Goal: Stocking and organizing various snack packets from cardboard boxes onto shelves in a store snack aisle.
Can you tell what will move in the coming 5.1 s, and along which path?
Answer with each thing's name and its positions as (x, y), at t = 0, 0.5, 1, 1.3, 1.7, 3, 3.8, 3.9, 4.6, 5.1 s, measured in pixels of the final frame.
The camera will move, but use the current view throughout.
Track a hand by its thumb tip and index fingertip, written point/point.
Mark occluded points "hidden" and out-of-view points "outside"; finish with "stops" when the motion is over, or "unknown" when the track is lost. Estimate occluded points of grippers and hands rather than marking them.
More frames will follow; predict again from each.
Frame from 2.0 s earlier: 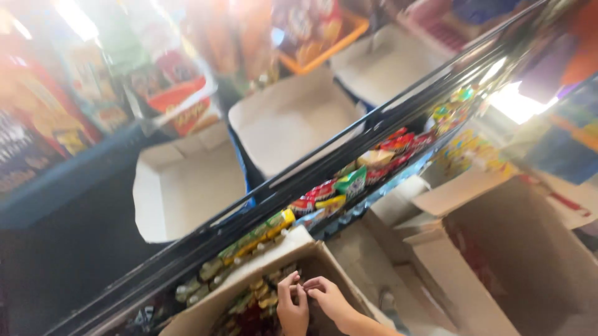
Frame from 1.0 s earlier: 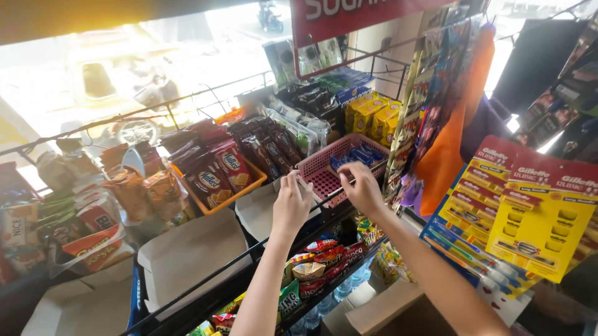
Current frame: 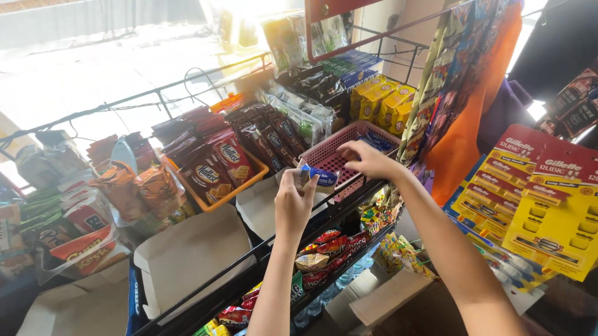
blue and yellow snack packet: (320, 175) (321, 176) (319, 179) (294, 268) outside outside hidden hidden hidden hidden
blue and yellow snack packet: (370, 144) (351, 151) (349, 154) (339, 252) outside outside hidden hidden hidden hidden
left hand: (316, 176)/(301, 176) (318, 176)/(303, 174) (315, 181)/(301, 176) (287, 276)/(269, 265) outside outside outside outside outside outside
right hand: (346, 166)/(339, 152) (348, 167)/(358, 158) (349, 168)/(356, 147) (342, 262)/(338, 228) outside outside outside outside outside outside

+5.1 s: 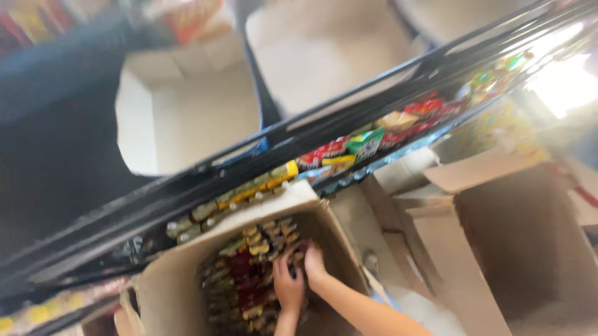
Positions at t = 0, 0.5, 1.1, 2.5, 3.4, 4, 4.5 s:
blue and yellow snack packet: outside outside outside outside (421, 247) (308, 300) hidden
blue and yellow snack packet: outside outside hidden outside (484, 201) (315, 269) (327, 284)
left hand: (296, 265)/(289, 251) (507, 129)/(531, 120) outside outside (400, 233)/(390, 214) (320, 282)/(317, 270) (314, 283)/(316, 272)
right hand: (311, 241)/(299, 246) (520, 123)/(499, 117) outside outside (468, 192)/(452, 177) (322, 276)/(321, 260) (337, 284)/(333, 280)

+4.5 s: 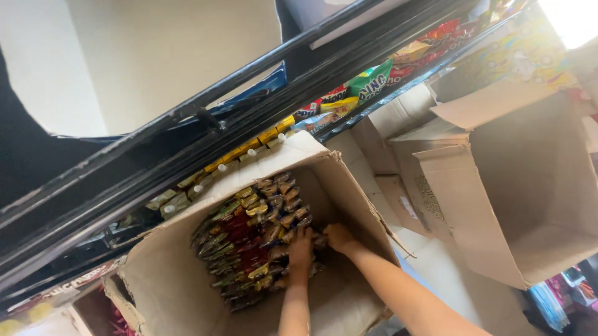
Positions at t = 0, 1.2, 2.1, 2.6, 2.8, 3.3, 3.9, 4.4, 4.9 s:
left hand: (306, 240)/(308, 229) (309, 240)/(305, 224) (315, 243)/(309, 231) (311, 251)/(309, 228) (315, 254)/(308, 229) (336, 215)/(336, 207) outside outside outside
right hand: (329, 239)/(325, 236) (316, 244)/(316, 229) (327, 230)/(318, 234) (323, 230)/(315, 236) (317, 229)/(308, 235) (326, 189)/(308, 192) outside outside outside

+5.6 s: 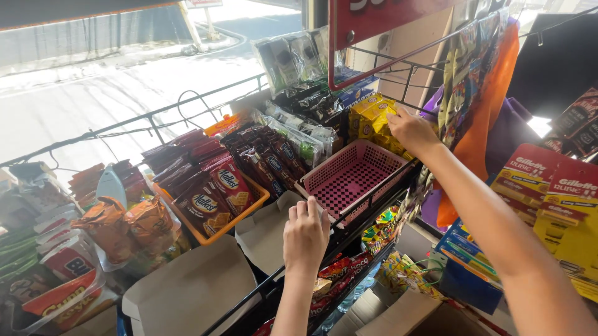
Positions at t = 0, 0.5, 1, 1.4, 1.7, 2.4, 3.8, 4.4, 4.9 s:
yellow biscuit pack: (396, 133) (369, 226) outside outside outside outside outside outside hidden
yellow biscuit pack: (382, 118) (320, 208) outside outside outside outside outside hidden hidden
left hand: (324, 210)/(310, 198) (317, 235)/(278, 213) outside outside outside outside outside outside (331, 269)/(327, 257)
right hand: (397, 127)/(394, 126) (373, 192)/(353, 179) outside outside outside outside outside outside (365, 286)/(357, 275)

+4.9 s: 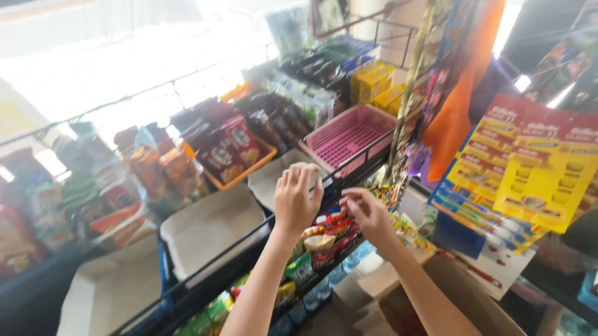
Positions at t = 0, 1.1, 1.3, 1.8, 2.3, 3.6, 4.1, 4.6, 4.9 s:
yellow biscuit pack: (363, 78) (365, 67) (362, 70) (361, 66) (360, 68) (360, 71) (358, 76) (350, 74) (357, 78)
left hand: (320, 181)/(317, 171) (324, 159)/(304, 157) (323, 158)/(304, 156) (322, 158)/(304, 157) (321, 158)/(304, 158) (319, 158)/(304, 157) (318, 159)/(302, 159) stops
right hand: (350, 202)/(344, 195) (356, 88)/(348, 88) (363, 88)/(362, 87) (353, 85)/(344, 77) (352, 89)/(348, 88) (358, 111)/(354, 84) (370, 99)/(350, 84) (361, 109)/(351, 93) (370, 104)/(365, 81)

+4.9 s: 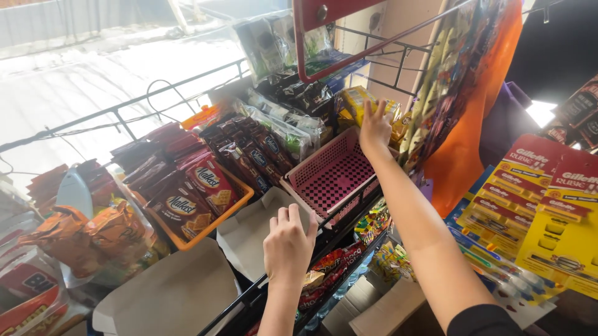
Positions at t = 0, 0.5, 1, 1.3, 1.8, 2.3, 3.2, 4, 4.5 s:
yellow biscuit pack: (384, 111) (384, 105) (315, 301) outside outside outside outside outside outside
yellow biscuit pack: (361, 104) (389, 84) (343, 192) (352, 294) outside outside outside outside outside
left hand: (312, 213)/(294, 213) (311, 213)/(292, 214) (328, 261)/(316, 236) outside outside outside outside outside outside
right hand: (371, 128)/(367, 102) (384, 108)/(404, 88) (355, 227)/(367, 190) outside/(380, 289) outside outside outside outside outside

